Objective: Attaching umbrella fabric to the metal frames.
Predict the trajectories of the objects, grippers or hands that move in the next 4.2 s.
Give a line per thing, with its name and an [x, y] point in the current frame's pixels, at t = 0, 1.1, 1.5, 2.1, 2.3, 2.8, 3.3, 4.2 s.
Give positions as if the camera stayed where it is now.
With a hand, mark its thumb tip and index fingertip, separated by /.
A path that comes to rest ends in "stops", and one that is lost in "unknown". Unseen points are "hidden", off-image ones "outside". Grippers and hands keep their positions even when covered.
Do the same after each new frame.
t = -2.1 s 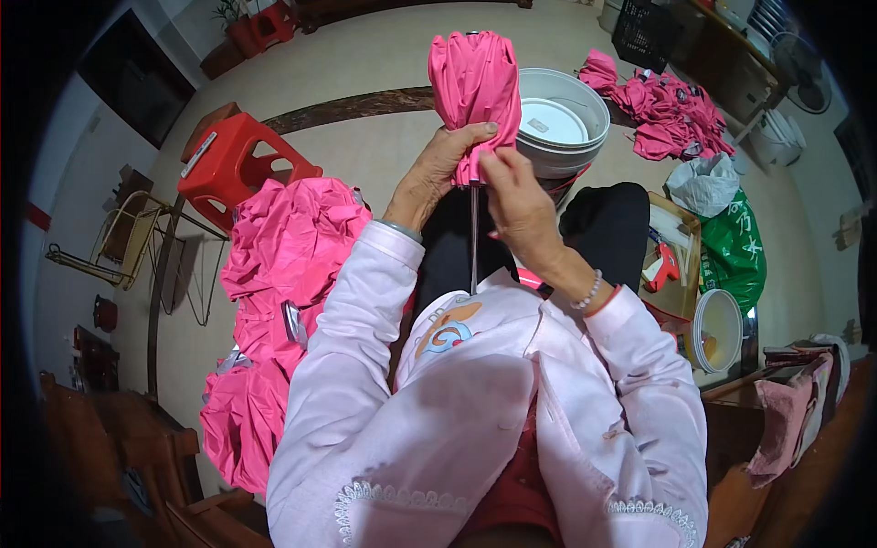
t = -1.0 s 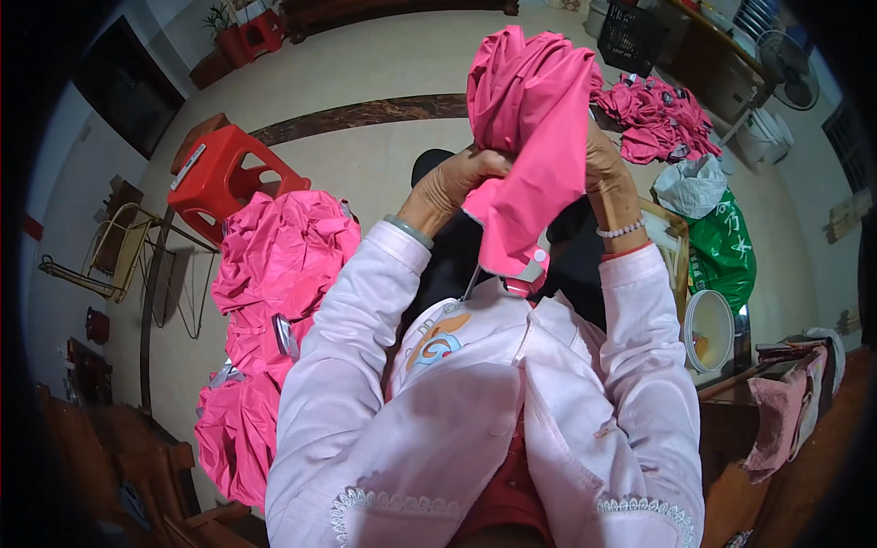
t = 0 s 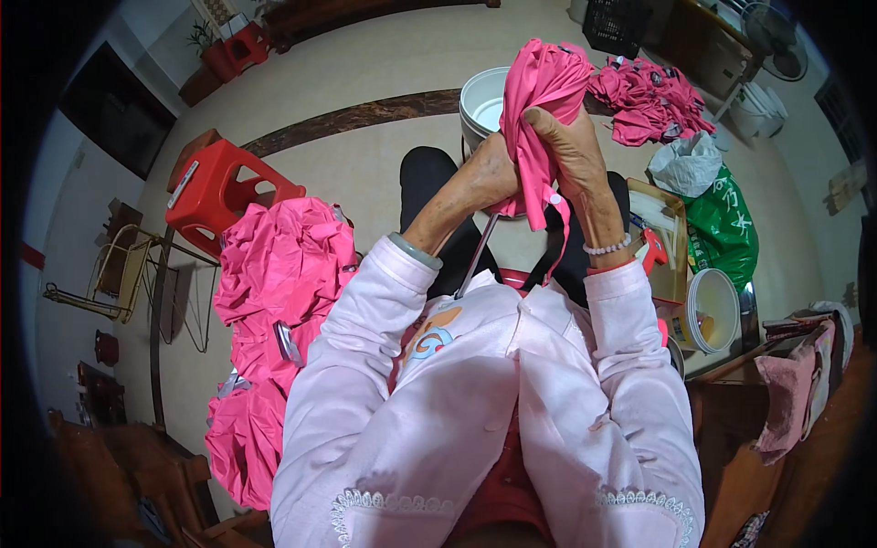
pink folding umbrella: [543, 121] [561, 141] [562, 135] [543, 110] [554, 126] [462, 110] [382, 104] [408, 162]
left hand: [546, 176]/[541, 161] [530, 172]/[541, 150] [547, 197]/[545, 176] [519, 178]/[491, 150] [526, 185]/[497, 154] [462, 148]/[471, 127] [387, 96]/[394, 91] [391, 150]/[407, 146]
right hand: [536, 109]/[536, 82] [562, 139]/[547, 114] [558, 132]/[542, 112] [527, 137]/[528, 118] [537, 143]/[543, 128] [446, 168]/[449, 145] [450, 215]/[450, 173] [409, 247]/[392, 212]

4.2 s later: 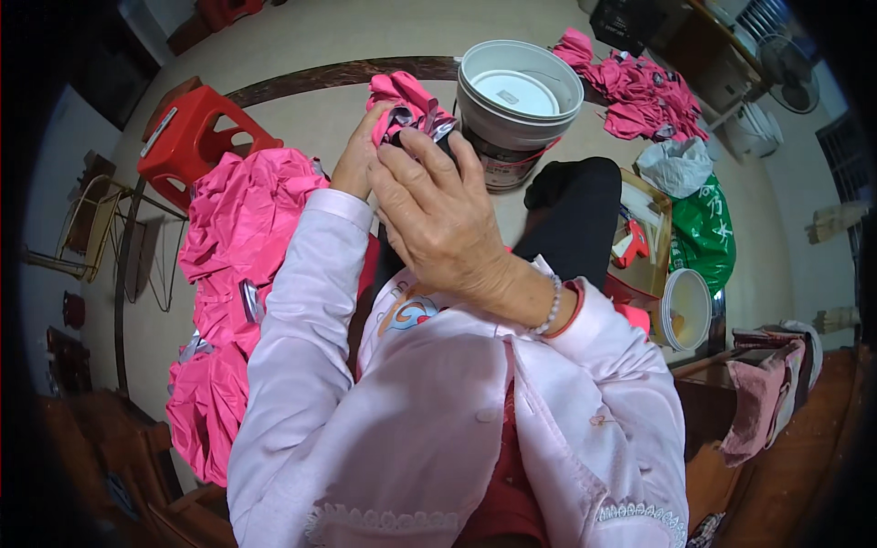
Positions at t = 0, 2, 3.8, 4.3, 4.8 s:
pink folding umbrella: [408, 116] [582, 77] hidden hidden hidden
pink folding umbrella with silver lining: [249, 205] [249, 205] [249, 205] [254, 221] [257, 222]
left hand: [387, 104]/[404, 102] [466, 121]/[469, 131] [474, 139]/[476, 147] [275, 219]/[270, 220] [278, 250]/[273, 245]
right hand: [404, 205]/[392, 164] [569, 95]/[580, 76] [589, 167]/[596, 150] stops

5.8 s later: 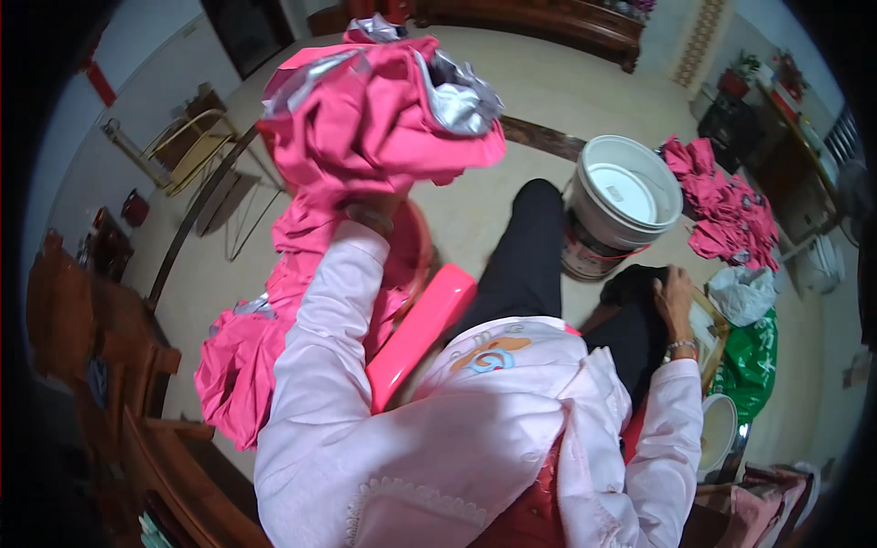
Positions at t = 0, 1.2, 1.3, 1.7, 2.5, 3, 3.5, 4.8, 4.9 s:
pink folding umbrella with silver lining: [377, 116] [579, 225] [580, 227] [574, 235] [570, 217] [529, 250] [511, 255] [732, 144] [718, 165]
left hand: [417, 170]/[406, 146] [565, 232]/[573, 208] [546, 247]/[556, 223] [563, 258]/[571, 245] [549, 252]/[565, 234] [524, 284]/[546, 265] [469, 296]/[500, 270] [627, 277]/[618, 292] [613, 269]/[599, 284]
right hand: [659, 278]/[671, 264] [677, 233]/[686, 210] [671, 229]/[676, 214] [646, 228]/[637, 232] [641, 198]/[631, 191] [714, 199]/[709, 208] [748, 237]/[751, 238] [710, 171]/[699, 163] [698, 180]/[692, 180]

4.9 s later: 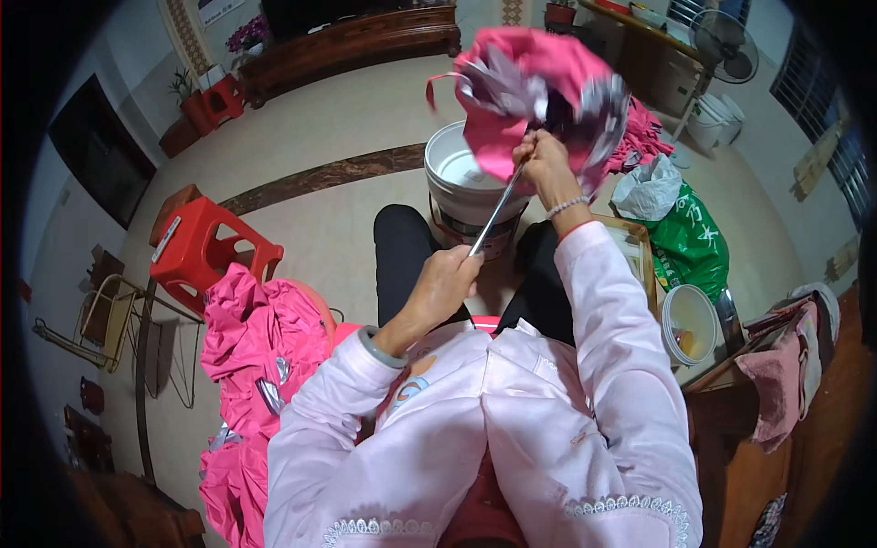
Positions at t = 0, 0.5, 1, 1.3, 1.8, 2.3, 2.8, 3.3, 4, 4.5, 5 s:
pink folding umbrella with silver lining: [539, 99] [495, 61] [478, 78] [471, 95] [458, 87] [476, 88] [509, 74] [487, 86] [524, 72] [501, 60] [521, 7]
left hand: [478, 252]/[475, 272] [449, 249]/[463, 256] [395, 236]/[410, 238] [403, 234]/[419, 237] [382, 227]/[398, 230] [412, 229]/[440, 225] [459, 252]/[485, 261] [459, 254]/[483, 274] [473, 264]/[494, 280] [489, 258]/[524, 281] [501, 277]/[532, 303]
right hand: [534, 123]/[527, 126] [580, 99]/[591, 91] [623, 78]/[620, 67] [603, 75]/[592, 66] [611, 98]/[611, 91] [533, 139]/[533, 127] [476, 106]/[470, 121] [477, 115]/[476, 131] [520, 103]/[517, 110] [520, 84]/[510, 93] [538, 33]/[526, 43]

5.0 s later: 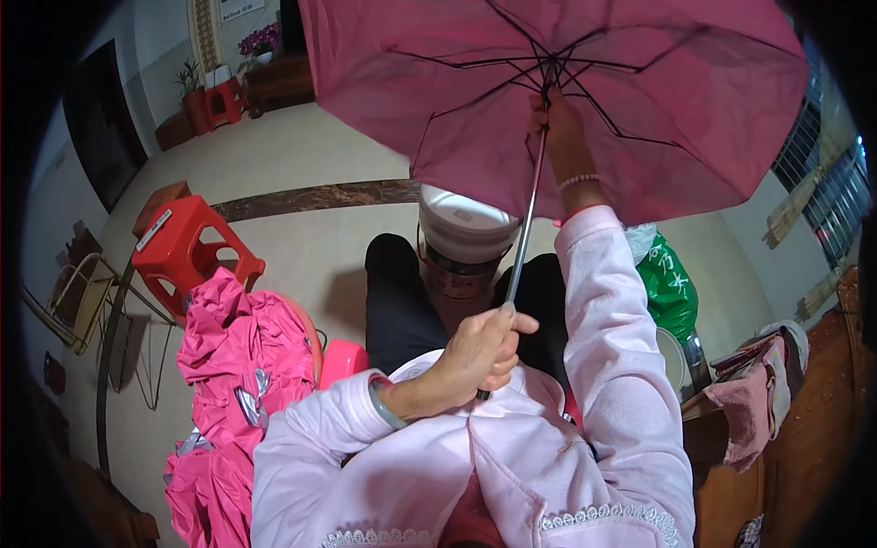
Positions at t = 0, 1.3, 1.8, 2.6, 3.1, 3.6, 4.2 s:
pink folding umbrella with silver lining: [552, 68] [613, 88] [603, 64] [504, 111] [471, 195] [482, 194] [486, 182]
left hand: [507, 302]/[531, 327] [525, 339]/[533, 369] [549, 328]/[556, 353] [471, 300]/[483, 293] [439, 274]/[445, 273] [428, 269]/[432, 266] [453, 275]/[452, 256]
right hand: [556, 91]/[543, 99] [616, 92]/[605, 95] [606, 118]/[607, 95] [535, 82]/[545, 77] [495, 317]/[496, 304] [493, 328]/[488, 311] [492, 327]/[488, 317]

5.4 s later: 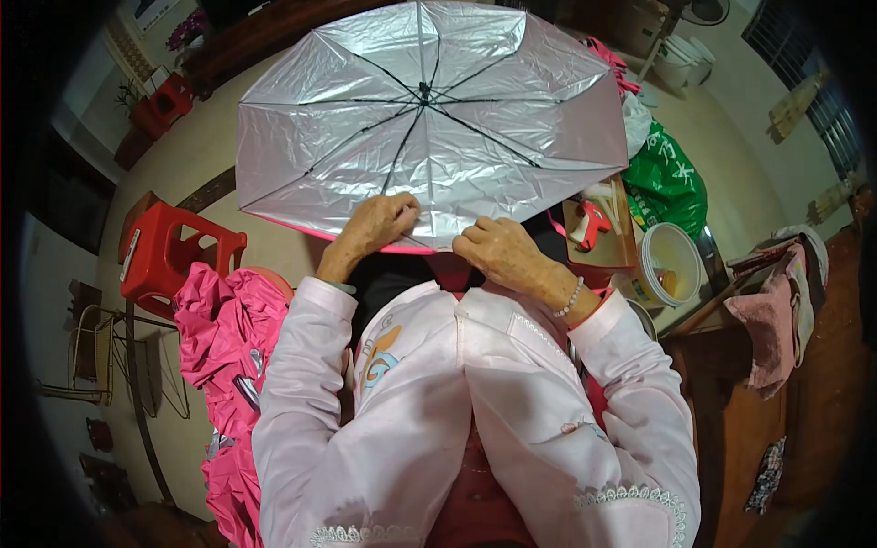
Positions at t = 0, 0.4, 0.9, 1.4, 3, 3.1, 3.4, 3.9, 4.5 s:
pink folding umbrella with silver lining: [423, 101] [417, 113] [404, 126] [406, 124] [410, 108] [410, 108] [416, 113] [420, 109] [422, 100]
left hand: [415, 212]/[412, 213] [411, 218]/[406, 219] [431, 252]/[421, 250] [429, 248]/[418, 245] [415, 249]/[424, 239] [408, 247]/[418, 237] [402, 263]/[411, 242] [436, 263]/[432, 248] [355, 220]/[353, 214]
right hand: [474, 256]/[472, 251] [476, 257]/[476, 253] [473, 249]/[469, 243] [473, 249]/[468, 244] [505, 230]/[505, 228] [509, 225]/[510, 223] [506, 230]/[507, 229] [503, 234]/[505, 232] [552, 201]/[556, 199]

